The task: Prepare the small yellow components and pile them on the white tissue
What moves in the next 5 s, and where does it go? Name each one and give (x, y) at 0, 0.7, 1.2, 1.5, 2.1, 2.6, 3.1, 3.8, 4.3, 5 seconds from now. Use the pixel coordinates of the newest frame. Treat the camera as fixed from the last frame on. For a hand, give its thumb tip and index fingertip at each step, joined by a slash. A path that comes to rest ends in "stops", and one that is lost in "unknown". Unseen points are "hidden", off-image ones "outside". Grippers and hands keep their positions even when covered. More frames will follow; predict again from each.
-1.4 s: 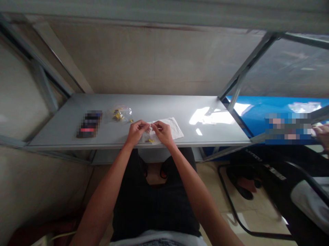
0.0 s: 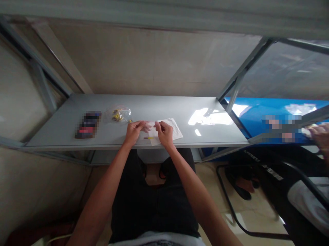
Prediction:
small clear zip bag: (152, 131) (216, 120) hidden hidden hidden hidden hidden hidden hidden hidden
small clear zip bag: hidden hidden hidden (153, 126) (145, 124) (146, 126) (145, 126) (145, 126) (145, 125) (141, 125)
left hand: (145, 121)/(148, 123) (134, 126)/(135, 117) (149, 128)/(150, 120) (163, 130)/(156, 111) (151, 127)/(148, 113) (151, 129)/(149, 115) (153, 130)/(147, 115) (151, 130)/(146, 115) (152, 130)/(145, 114) (151, 127)/(138, 110)
right hand: (156, 123)/(156, 130) (210, 120)/(215, 120) (199, 115)/(199, 110) (162, 122)/(160, 120) (166, 120)/(162, 120) (160, 120)/(158, 122) (152, 121)/(149, 121) (157, 122)/(155, 123) (152, 122)/(150, 123) (159, 124)/(156, 124)

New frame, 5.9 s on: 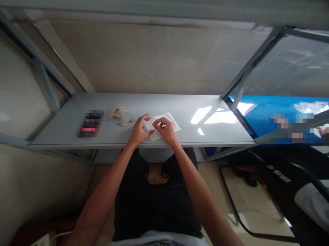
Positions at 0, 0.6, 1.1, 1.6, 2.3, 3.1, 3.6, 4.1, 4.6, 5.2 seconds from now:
small clear zip bag: (148, 126) (144, 123) (145, 123) (144, 124) (150, 124) (148, 126) (147, 128) (149, 129) (149, 130) (136, 128)
left hand: (156, 130)/(150, 114) (150, 127)/(144, 112) (152, 127)/(145, 113) (154, 127)/(146, 112) (147, 121)/(148, 122) (147, 121)/(146, 124) (146, 120)/(145, 124) (148, 121)/(148, 123) (148, 122)/(150, 125) (139, 116)/(138, 118)
right hand: (155, 124)/(154, 125) (161, 125)/(158, 121) (156, 122)/(154, 123) (148, 121)/(148, 124) (153, 121)/(151, 119) (148, 122)/(148, 124) (148, 121)/(148, 124) (151, 121)/(151, 126) (151, 121)/(154, 128) (160, 123)/(158, 128)

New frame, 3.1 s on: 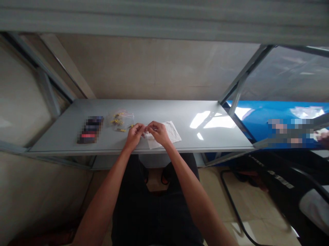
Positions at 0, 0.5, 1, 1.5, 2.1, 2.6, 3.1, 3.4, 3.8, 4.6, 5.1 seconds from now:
small clear zip bag: (147, 133) (146, 135) (148, 136) (148, 137) (135, 134) (132, 121) stops
small clear zip bag: hidden hidden hidden hidden hidden (120, 115) (119, 117) (119, 120) (119, 120) (147, 127) (147, 129)
left hand: (146, 127)/(145, 130) (145, 126)/(144, 129) (147, 127)/(147, 129) (147, 128)/(149, 131) (138, 122)/(137, 124) (123, 121)/(118, 114) (123, 119)/(117, 114) (121, 121)/(116, 119) (121, 117)/(121, 115) (149, 126)/(145, 121) (146, 125)/(146, 128)
right hand: (147, 127)/(147, 130) (147, 127)/(147, 130) (150, 126)/(150, 131) (150, 127)/(153, 134) (159, 128)/(157, 134) (162, 138)/(161, 130) (164, 136)/(164, 129) (166, 136)/(166, 128) (166, 135)/(165, 130) (152, 127)/(153, 132) (148, 127)/(148, 131)

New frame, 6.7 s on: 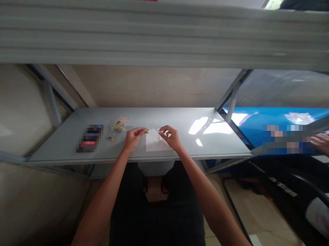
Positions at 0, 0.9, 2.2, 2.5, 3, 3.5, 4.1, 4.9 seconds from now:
small clear zip bag: (129, 128) (129, 128) (129, 128) (129, 128) (129, 128) (126, 135) (120, 131) (146, 134)
small clear zip bag: (152, 132) (157, 134) (163, 134) (184, 133) (193, 133) stops
left hand: (146, 130)/(146, 129) (153, 130)/(151, 125) (152, 137)/(153, 136) (136, 135)/(137, 135) (123, 133)/(124, 129) (128, 134)/(128, 134) (123, 131)/(124, 129) (146, 136)/(150, 136)
right hand: (160, 132)/(160, 132) (163, 135)/(164, 132) (172, 131)/(173, 128) (189, 131)/(190, 127) (199, 135)/(199, 132) (181, 128)/(177, 124) (172, 137)/(169, 134) (154, 133)/(154, 137)

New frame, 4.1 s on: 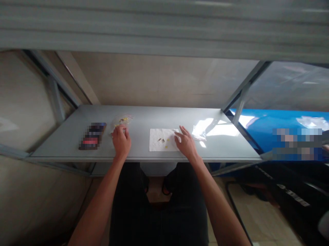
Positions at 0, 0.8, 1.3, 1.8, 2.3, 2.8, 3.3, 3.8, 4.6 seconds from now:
small clear zip bag: (125, 130) (151, 134) (147, 137) (148, 135) (152, 131) (158, 130) (161, 130) (163, 130) (164, 131)
left hand: (126, 130)/(127, 128) (150, 136)/(154, 136) (149, 137)/(149, 138) (144, 135)/(144, 138) (149, 128)/(148, 129) (155, 124)/(157, 124) (159, 123)/(157, 120) (162, 124)/(159, 120) (162, 130)/(160, 128)
right hand: (176, 137)/(173, 135) (158, 133)/(158, 137) (148, 136)/(150, 139) (153, 137)/(153, 140) (159, 132)/(163, 131) (166, 135)/(163, 133) (167, 135)/(164, 133) (169, 133)/(168, 130) (169, 133)/(167, 134)

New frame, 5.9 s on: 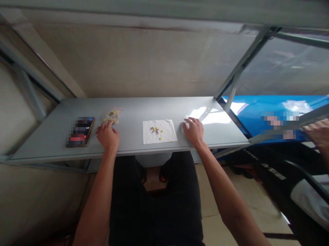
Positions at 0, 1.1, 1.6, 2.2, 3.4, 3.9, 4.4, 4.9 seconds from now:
small clear zip bag: (102, 128) (138, 128) (144, 125) (140, 130) (146, 122) (146, 120) (153, 121) (163, 123)
left hand: (113, 129)/(114, 121) (138, 126)/(139, 120) (145, 124)/(142, 119) (141, 129)/(142, 131) (140, 121)/(140, 119) (142, 118)/(139, 117) (147, 116)/(144, 113) (145, 124)/(145, 123)
right hand: (186, 123)/(184, 120) (151, 125)/(148, 118) (149, 127)/(150, 130) (142, 131)/(141, 133) (151, 121)/(152, 110) (158, 118)/(155, 114) (159, 122)/(159, 121) (168, 118)/(168, 118)

